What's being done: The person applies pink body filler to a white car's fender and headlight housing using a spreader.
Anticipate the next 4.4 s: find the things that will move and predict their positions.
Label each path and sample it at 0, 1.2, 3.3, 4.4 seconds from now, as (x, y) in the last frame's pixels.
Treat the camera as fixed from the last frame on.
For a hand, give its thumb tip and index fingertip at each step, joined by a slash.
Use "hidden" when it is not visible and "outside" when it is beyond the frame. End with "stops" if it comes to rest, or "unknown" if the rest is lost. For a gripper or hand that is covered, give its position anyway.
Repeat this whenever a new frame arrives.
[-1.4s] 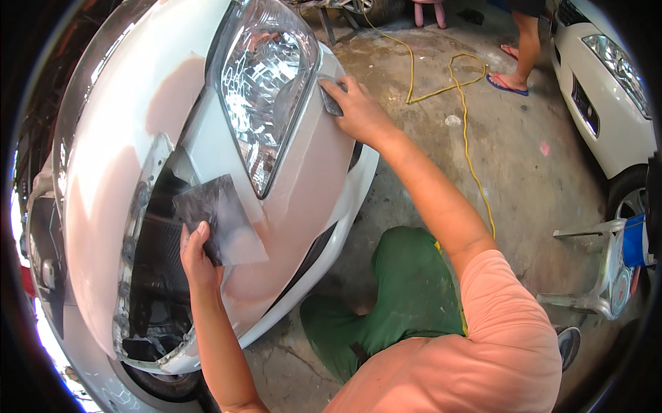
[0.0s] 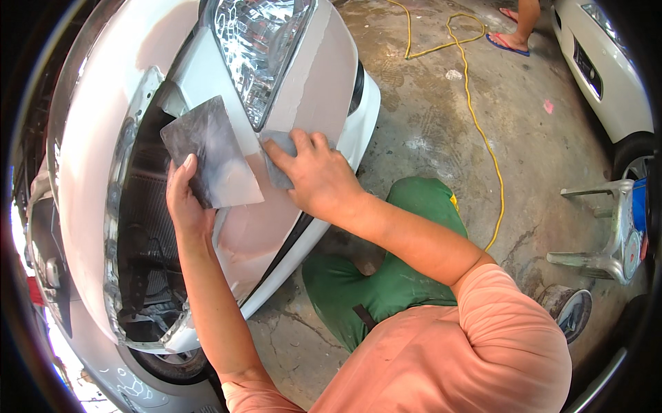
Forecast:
metal putty mixing plate: (212, 155) (200, 167) (274, 288) (278, 285)
gray plastic filler spreader: (277, 158) (382, 192) (306, 176) (318, 182)
left hand: (186, 156)/(194, 143) (176, 169)/(182, 142) (257, 299)/(249, 281) (257, 299)/(253, 281)
right hand: (296, 184)/(272, 143) (393, 197)/(372, 165) (323, 187)/(297, 168) (337, 191)/(308, 186)

